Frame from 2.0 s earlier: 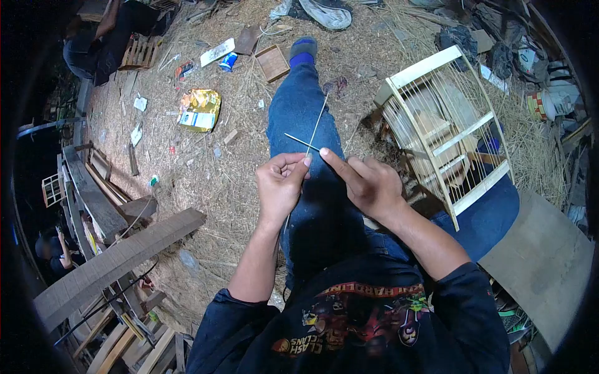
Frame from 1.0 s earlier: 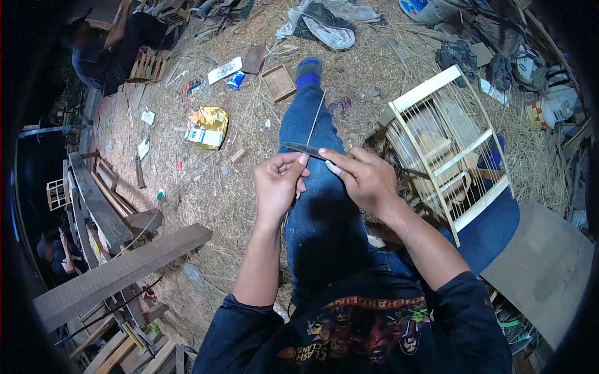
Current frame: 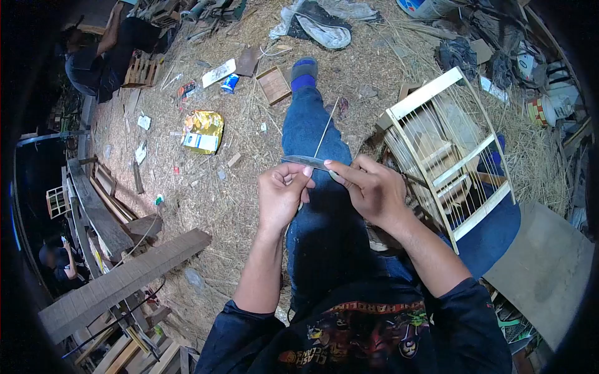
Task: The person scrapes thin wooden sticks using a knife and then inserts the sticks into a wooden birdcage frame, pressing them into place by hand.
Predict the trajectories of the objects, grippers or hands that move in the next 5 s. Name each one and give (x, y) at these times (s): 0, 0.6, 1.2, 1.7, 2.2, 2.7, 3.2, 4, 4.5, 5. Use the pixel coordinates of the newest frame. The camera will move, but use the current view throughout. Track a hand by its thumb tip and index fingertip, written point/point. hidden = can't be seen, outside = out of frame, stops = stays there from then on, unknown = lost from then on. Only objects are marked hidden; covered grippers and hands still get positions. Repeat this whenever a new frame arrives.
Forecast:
thin wooden stick: (314, 157) (315, 159) (315, 160) (312, 162) (309, 170) (309, 170) (309, 168) (306, 184) stops
knife with steel blade: (326, 165) (327, 168) (331, 156) (332, 151) (325, 170) (327, 168) (326, 164) (323, 169) (328, 166) (328, 162)
left hand: (310, 168)/(310, 173) (312, 168)/(312, 171) (313, 168)/(312, 169) (310, 169)/(309, 171) (305, 179)/(307, 185) (309, 174)/(309, 183) (308, 174)/(308, 182) (304, 188)/(306, 196) (311, 181)/(310, 190) (309, 181)/(310, 190)
right hand: (342, 180)/(329, 165) (348, 180)/(331, 167) (347, 173)/(334, 161) (348, 168)/(333, 157) (344, 182)/(329, 170) (345, 181)/(330, 168) (343, 175)/(331, 163) (337, 180)/(326, 167) (342, 180)/(331, 167) (343, 177)/(331, 166)

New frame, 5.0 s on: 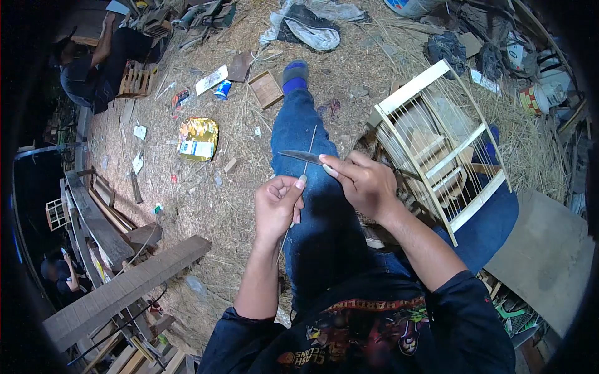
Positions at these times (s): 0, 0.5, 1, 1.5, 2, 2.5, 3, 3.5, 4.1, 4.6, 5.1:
thin wooden stick: (300, 187) (299, 190) (298, 197) (300, 194) (300, 193) (299, 196) (296, 202) (294, 207) (298, 208) stops
left hand: (302, 180)/(303, 188) (302, 181)/(302, 190) (299, 192)/(300, 201) (303, 189)/(301, 196) (302, 189)/(301, 197) (301, 194)/(299, 201) (298, 198)/(297, 205) (296, 202)/(295, 209) (301, 203)/(298, 211) (302, 206)/(299, 214) (301, 197)/(300, 205)

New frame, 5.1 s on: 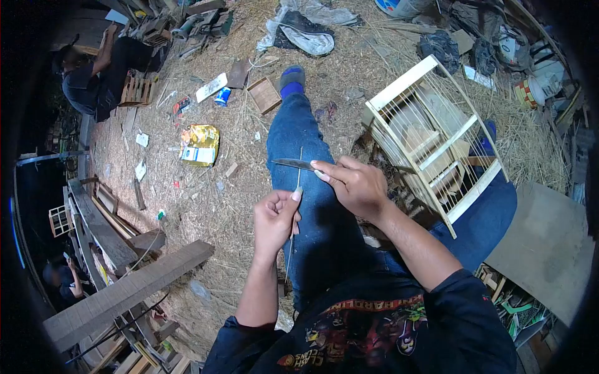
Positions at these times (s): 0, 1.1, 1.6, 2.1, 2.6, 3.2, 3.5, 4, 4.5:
knife with steel blade: (314, 166) (312, 166) (313, 164) (309, 161) (305, 168) (311, 153) (308, 164) (311, 157) (310, 156)
left hand: (298, 192)/(297, 201) (300, 182)/(296, 192) (299, 186)/(295, 196) (295, 175)/(291, 180) (297, 173)/(294, 178) stops
right hand: (325, 177)/(316, 166) (325, 176)/(316, 165) (325, 173)/(317, 163) (320, 170)/(311, 158) (320, 170)/(311, 160) (322, 165)/(314, 156) stops

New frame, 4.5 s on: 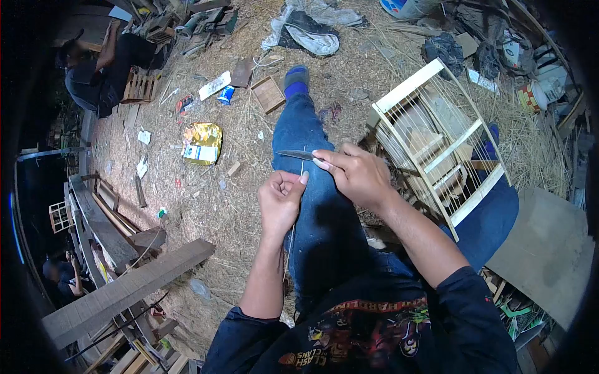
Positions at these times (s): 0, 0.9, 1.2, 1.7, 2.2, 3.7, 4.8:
right hand: (325, 165)/(319, 157) (320, 163)/(316, 152) (320, 165)/(315, 154) (319, 157)/(313, 149) (322, 166)/(317, 156) (314, 161)/(310, 151) (322, 156)/(316, 145)

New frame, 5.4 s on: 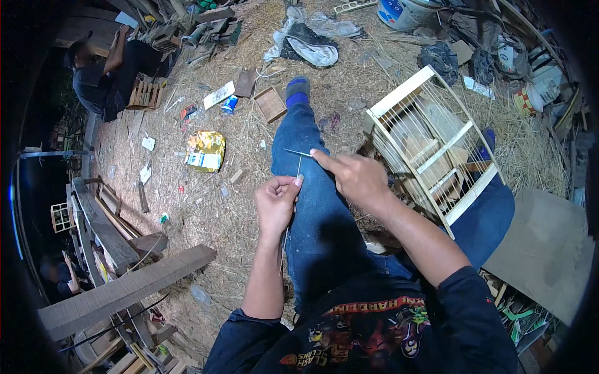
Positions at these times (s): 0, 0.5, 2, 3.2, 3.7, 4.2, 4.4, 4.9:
thin wooden stick: (292, 211) (294, 209) (295, 201) (299, 186) stops

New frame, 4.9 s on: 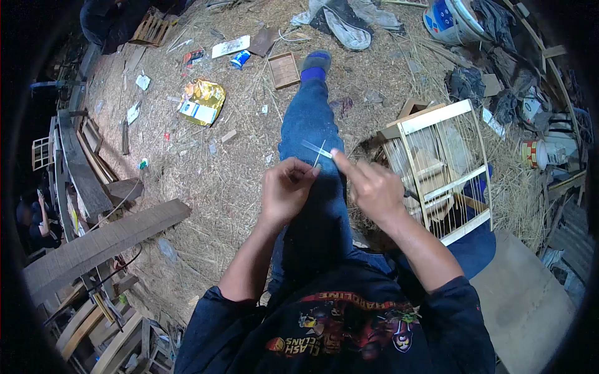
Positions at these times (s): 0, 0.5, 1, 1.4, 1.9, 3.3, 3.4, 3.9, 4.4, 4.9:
left hand: (315, 169)/(311, 173) (314, 169)/(309, 173) (314, 169)/(308, 174) (314, 170)/(308, 176) (315, 169)/(309, 174) (316, 170)/(308, 175) (317, 170)/(309, 175) (318, 171)/(309, 177) (317, 170)/(309, 176) (309, 187)/(301, 187)

